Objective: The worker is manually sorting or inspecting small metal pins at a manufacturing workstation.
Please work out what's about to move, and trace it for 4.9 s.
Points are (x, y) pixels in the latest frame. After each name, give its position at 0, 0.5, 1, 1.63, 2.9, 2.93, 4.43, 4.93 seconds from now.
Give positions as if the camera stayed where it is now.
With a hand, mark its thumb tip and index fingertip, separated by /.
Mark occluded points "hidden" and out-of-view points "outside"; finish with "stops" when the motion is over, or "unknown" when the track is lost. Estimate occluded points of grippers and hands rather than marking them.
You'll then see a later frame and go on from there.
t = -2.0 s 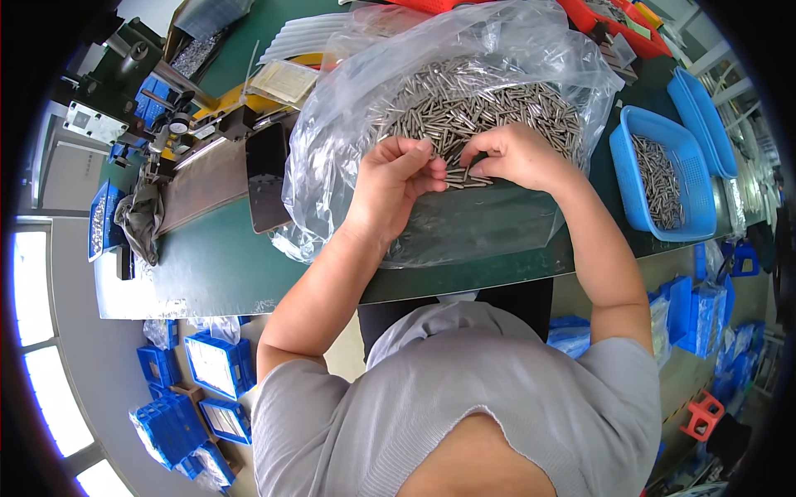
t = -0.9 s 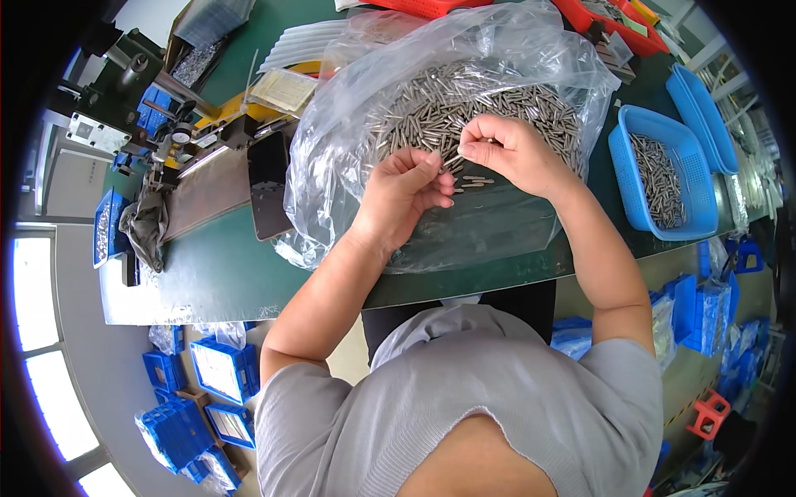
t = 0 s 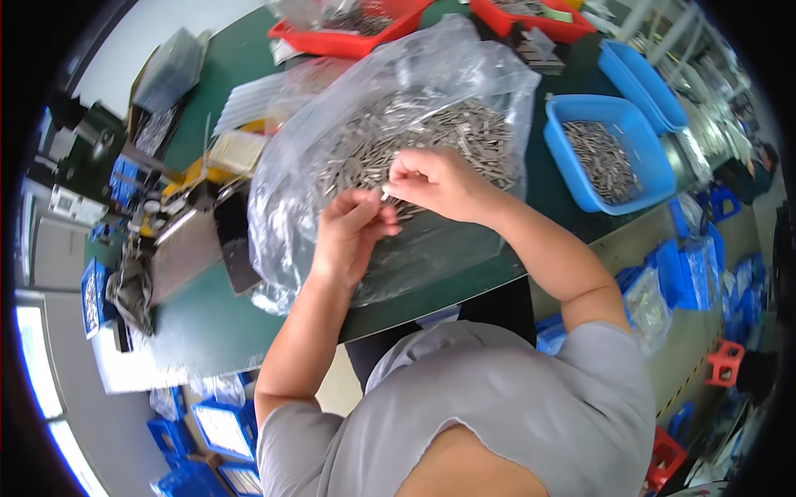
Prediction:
small metal pin: hidden hidden hidden (389, 189) hidden hidden hidden (444, 161)
small metal pin: hidden hidden hidden hidden (423, 197) (423, 197) (399, 199) (430, 155)
left hand: (374, 194)/(379, 198) (373, 183)/(377, 190) (363, 181)/(369, 187) (374, 188)/(385, 192) (365, 188)/(374, 189) (366, 189)/(376, 190) (387, 199)/(392, 202) (368, 191)/(375, 191)
right hand: (399, 185)/(407, 181) (583, 118)/(583, 108) (418, 197)/(421, 192) (401, 180)/(398, 179) (436, 192)/(432, 185) (435, 190)/(432, 183) (404, 195)/(412, 192) (422, 144)/(423, 152)

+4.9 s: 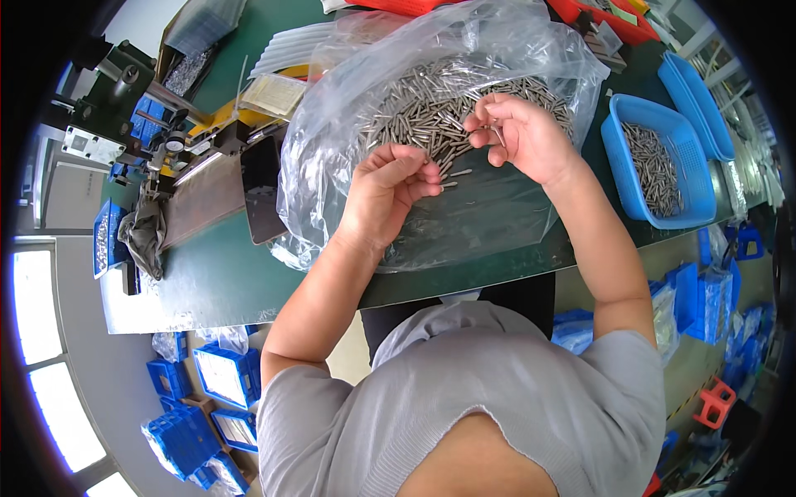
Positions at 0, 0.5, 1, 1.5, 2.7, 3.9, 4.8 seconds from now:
small metal pin: (460, 173) (452, 174) (445, 165) hidden hidden hidden hidden
small metal pin: hidden hidden hidden hidden hidden (412, 192) (438, 156)
left hand: (413, 153)/(421, 155) (413, 153)/(421, 156) (426, 162)/(433, 166) (415, 155)/(424, 158) (420, 158)/(427, 163) (388, 141)/(393, 139) (422, 157)/(430, 159)
right hand: (478, 114)/(478, 122) (470, 169)/(470, 161) (462, 161)/(465, 158) (456, 135)/(453, 142) (455, 161)/(462, 161) (432, 193)/(436, 186) (450, 142)/(446, 145)

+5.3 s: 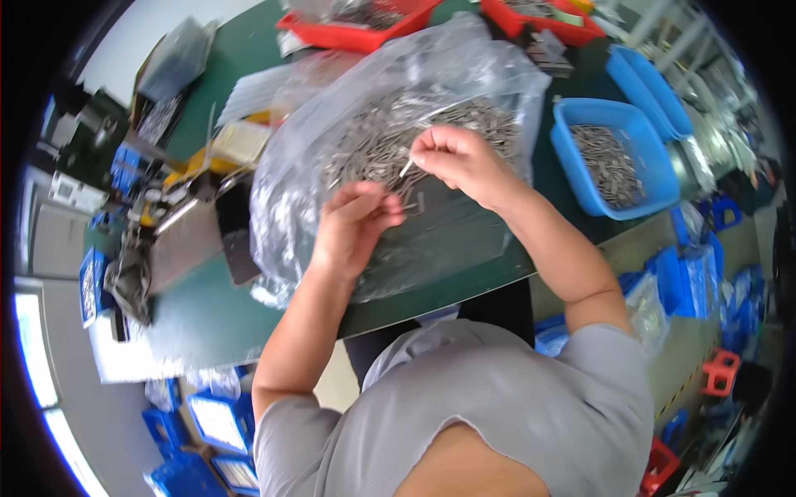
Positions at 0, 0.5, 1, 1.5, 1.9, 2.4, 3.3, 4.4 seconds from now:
small metal pin: hidden hidden (420, 200) (423, 195) (423, 191) (406, 191) hidden hidden
left hand: (373, 191)/(379, 190) (372, 178)/(377, 178) (360, 180)/(370, 181) (375, 188)/(380, 186) (377, 187)/(385, 190) (390, 194)/(396, 197) (360, 180)/(366, 182) (389, 193)/(394, 198)
right hand: (421, 155)/(419, 156) (598, 123)/(599, 113) (434, 196)/(429, 188) (440, 196)/(436, 186) (433, 187)/(436, 181) (419, 185)/(421, 181) (414, 200)/(410, 193) (417, 194)/(417, 190)

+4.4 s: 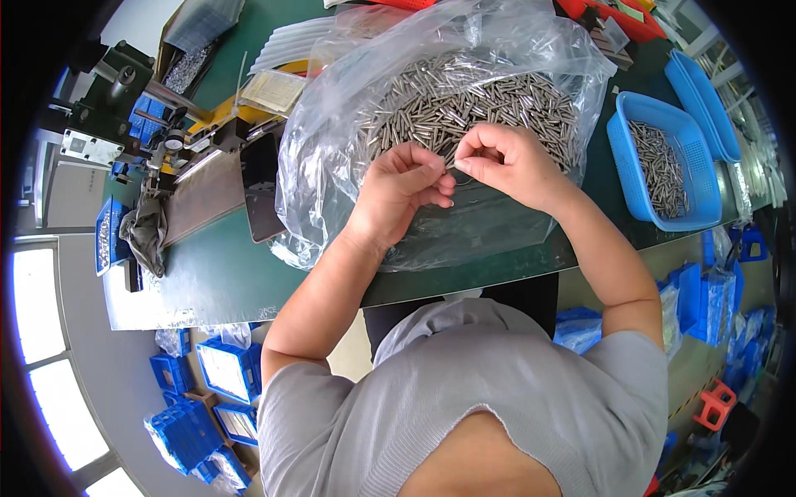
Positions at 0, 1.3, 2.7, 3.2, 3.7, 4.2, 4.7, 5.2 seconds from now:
left hand: (435, 160)/(440, 166) (412, 148)/(420, 151) (434, 157)/(440, 163) (419, 148)/(427, 152) (418, 149)/(423, 152) (418, 150)/(426, 152) (439, 159)/(442, 165) (442, 163)/(445, 168)
right hand: (465, 165)/(466, 161) (473, 172)/(477, 165) (454, 159)/(464, 168) (493, 119)/(486, 122) (476, 168)/(480, 158) (476, 159)/(483, 152) (468, 172)/(473, 167) (457, 169)/(466, 166)

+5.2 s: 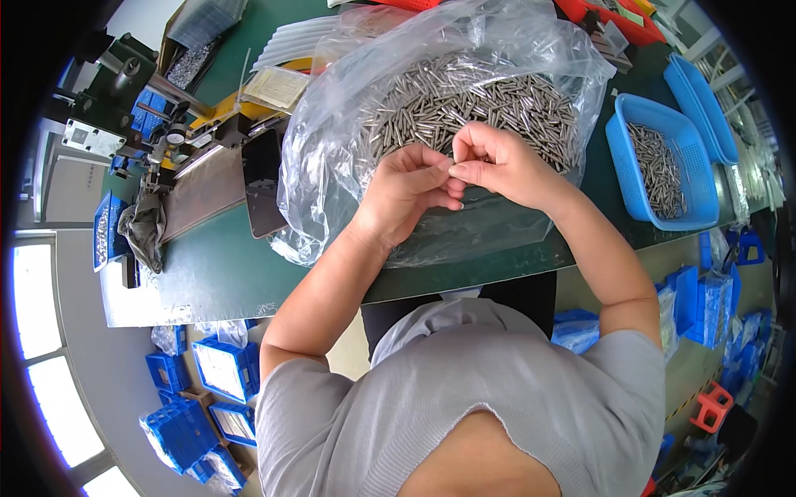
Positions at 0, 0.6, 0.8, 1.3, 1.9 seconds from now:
right hand: (457, 167)/(466, 164) (485, 121)/(474, 125) (460, 155)/(456, 149) (467, 158)/(471, 154) (466, 153)/(468, 152)

